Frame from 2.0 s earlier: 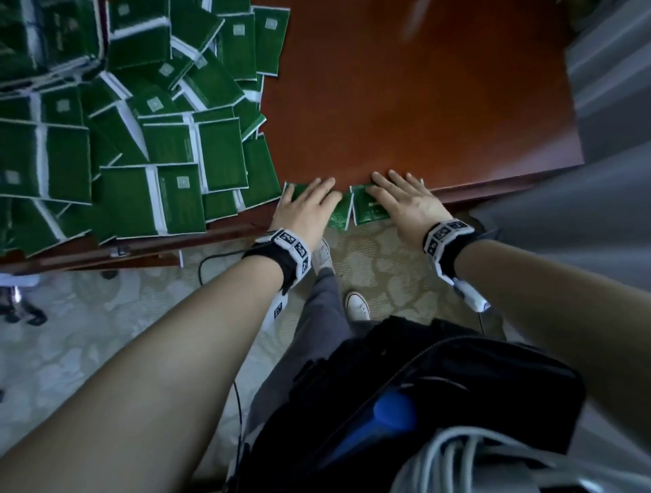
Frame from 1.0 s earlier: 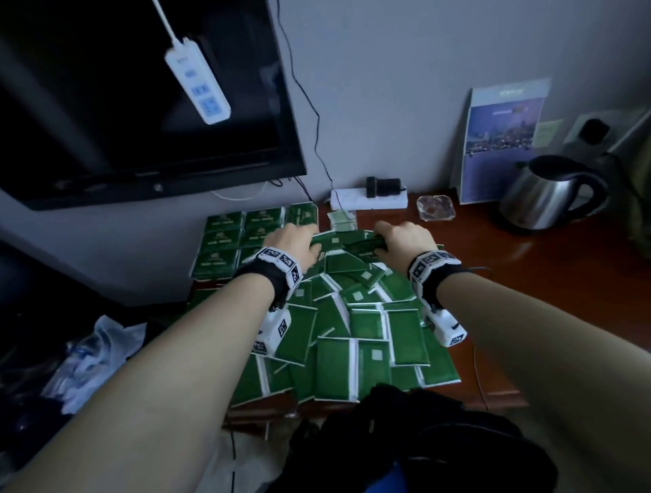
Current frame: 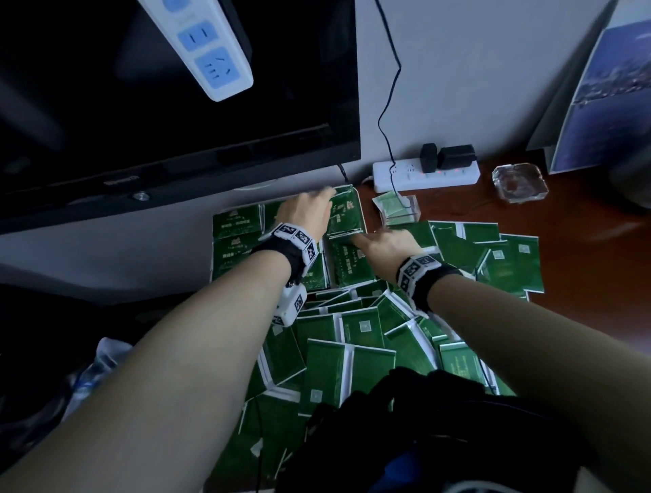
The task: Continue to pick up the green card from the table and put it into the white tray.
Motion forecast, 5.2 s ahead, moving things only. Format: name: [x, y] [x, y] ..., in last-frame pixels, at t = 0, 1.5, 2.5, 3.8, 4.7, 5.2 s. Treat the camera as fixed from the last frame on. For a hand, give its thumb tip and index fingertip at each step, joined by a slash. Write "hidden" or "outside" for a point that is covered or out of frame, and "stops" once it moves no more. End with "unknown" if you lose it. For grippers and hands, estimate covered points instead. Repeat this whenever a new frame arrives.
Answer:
green card: [351, 242] [352, 255] stops
left hand: [327, 198]/[329, 192] [335, 238]/[347, 221] [340, 232]/[347, 215] [369, 271]/[366, 260] [498, 319]/[494, 301] [529, 291]/[500, 252]
right hand: [375, 250]/[359, 238] [352, 289]/[343, 265] [352, 294]/[347, 270] [426, 291]/[422, 293] [614, 319]/[592, 320] [561, 276]/[524, 247]

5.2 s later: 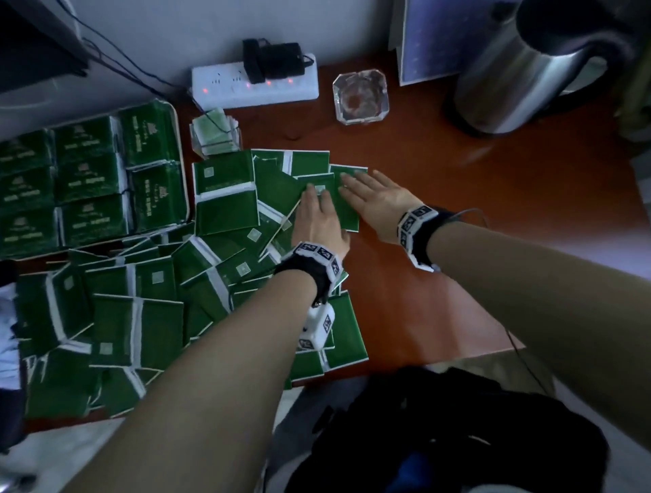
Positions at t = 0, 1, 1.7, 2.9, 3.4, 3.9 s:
green card: [317, 203] [392, 244] [407, 270] [414, 279] [437, 306] [459, 354]
green card: [349, 195] [467, 235] [460, 246] [476, 247] [486, 288] [487, 344]
green card: [292, 164] [417, 196] [406, 166] stops
left hand: [343, 231]/[320, 188] [414, 288]/[423, 240] [438, 314]/[437, 279] [391, 274]/[389, 259] [486, 348]/[433, 298] [448, 372]/[449, 352]
right hand: [375, 215]/[343, 183] [500, 262]/[471, 223] [488, 256]/[453, 217] [472, 234]/[471, 216] [492, 337]/[476, 275] [514, 369]/[495, 336]

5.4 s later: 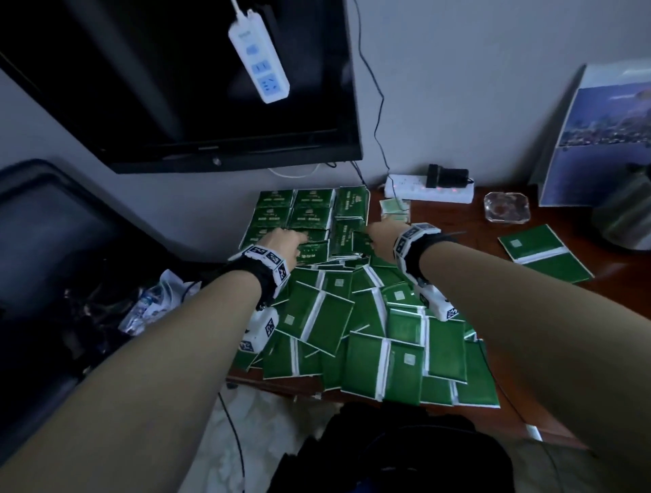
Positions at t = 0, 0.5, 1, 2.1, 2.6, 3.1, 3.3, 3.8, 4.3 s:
green card: [308, 237] [269, 224] [274, 201] stops
green card: [361, 232] [308, 222] [307, 202] [317, 201] stops
left hand: [288, 251]/[305, 239] [248, 228]/[266, 217] [258, 207]/[274, 196] [270, 206]/[281, 192] [270, 205]/[279, 195] [320, 240]/[326, 249] [367, 259]/[373, 269] [429, 306]/[430, 292] [435, 305]/[426, 278]
right hand: [378, 242]/[374, 240] [319, 228]/[315, 223] [312, 211]/[307, 196] [300, 208]/[306, 191] [301, 208]/[304, 193] [365, 257]/[363, 257] [434, 292]/[432, 291] [543, 329]/[530, 319] [530, 309]/[523, 281]

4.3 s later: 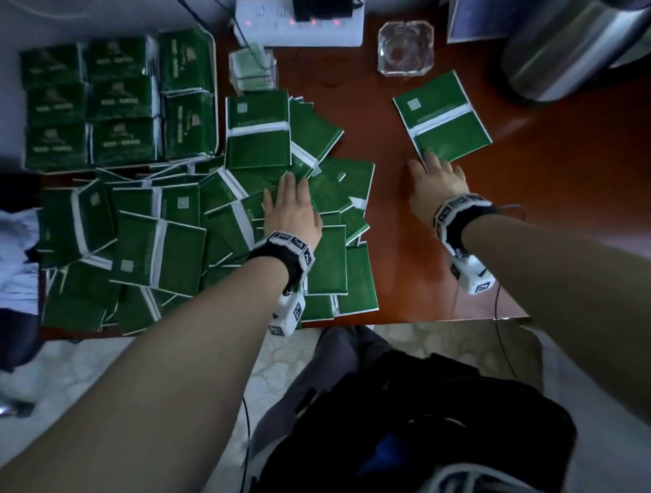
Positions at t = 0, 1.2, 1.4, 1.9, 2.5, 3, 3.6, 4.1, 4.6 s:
green card: [442, 119] [529, 198] [529, 197] [509, 206] [517, 206] [509, 205] [508, 292] [486, 292] [352, 187]
green card: [319, 194] [449, 223] [444, 224] [437, 221] [440, 215] [435, 217] [446, 296] [437, 339] [280, 316]
left hand: [312, 211]/[300, 176] [446, 267]/[442, 255] [419, 240]/[395, 242] [421, 221]/[366, 221] [418, 213]/[387, 211] [476, 236]/[426, 199] [450, 336]/[460, 283] [420, 341]/[408, 310] [261, 322]/[247, 251]
right hand: [418, 197]/[414, 161] [529, 264]/[512, 244] [531, 242]/[510, 224] [514, 208]/[503, 163] [510, 199]/[515, 164] [502, 244]/[507, 186] [497, 329]/[501, 281] [534, 325]/[527, 326] [400, 251]/[381, 225]

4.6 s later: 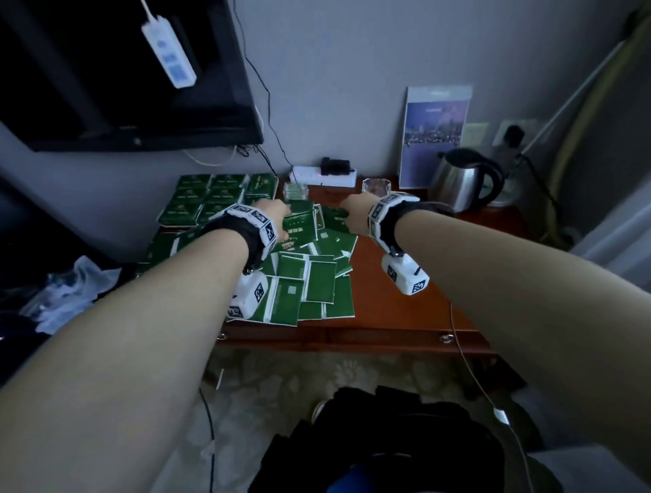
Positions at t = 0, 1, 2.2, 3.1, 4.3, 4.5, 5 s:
green card: [338, 217] [226, 189] [222, 197] stops
green card: [296, 226] [187, 202] [189, 198] stops
left hand: [287, 232]/[287, 207] [166, 198]/[179, 196] [180, 207]/[192, 195] [188, 204]/[193, 192] [292, 249]/[294, 254] [307, 263]/[309, 261] [333, 256]/[328, 239]
right hand: [352, 220]/[347, 217] [239, 189]/[233, 189] [225, 207]/[218, 191] [218, 205]/[216, 188] [352, 262]/[348, 267] [365, 264]/[361, 269] [355, 255]/[340, 237]

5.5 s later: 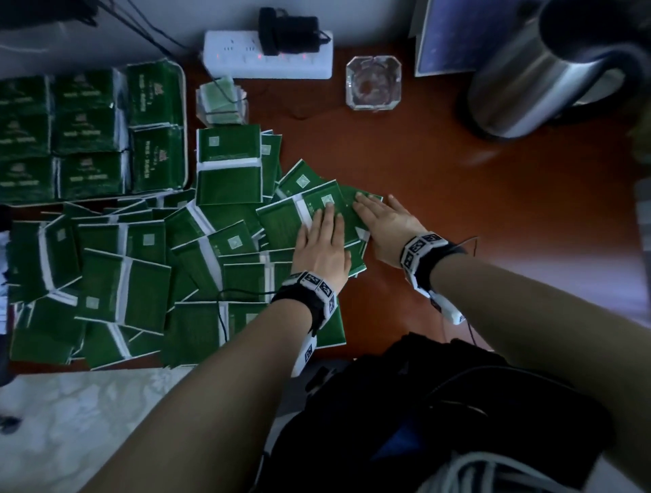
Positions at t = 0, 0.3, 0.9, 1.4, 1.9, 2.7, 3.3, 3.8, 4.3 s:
green card: [303, 213] [356, 226] [380, 235] [374, 243] [365, 252] [451, 281] [468, 352] [427, 371] [263, 327]
green card: [362, 213] [413, 212] [422, 210] [416, 209] [437, 212] [521, 255] [508, 343] [489, 362] [329, 315]
green card: [299, 180] [323, 196] [339, 203] stops
green card: hidden [405, 257] [396, 277] stops
left hand: [347, 250]/[337, 214] [399, 249]/[384, 213] [381, 233]/[348, 210] [365, 252]/[316, 257] [344, 256]/[336, 247] [477, 314]/[462, 260] [449, 360]/[467, 335] [421, 387]/[395, 372] [261, 352]/[230, 338]
right hand: [376, 239]/[355, 199] [443, 241]/[421, 199] [436, 213]/[440, 188] [416, 222]/[436, 190] [456, 199]/[462, 181] [511, 291]/[513, 239] [531, 359]/[515, 325] [520, 374]/[511, 349] [378, 325]/[344, 295]

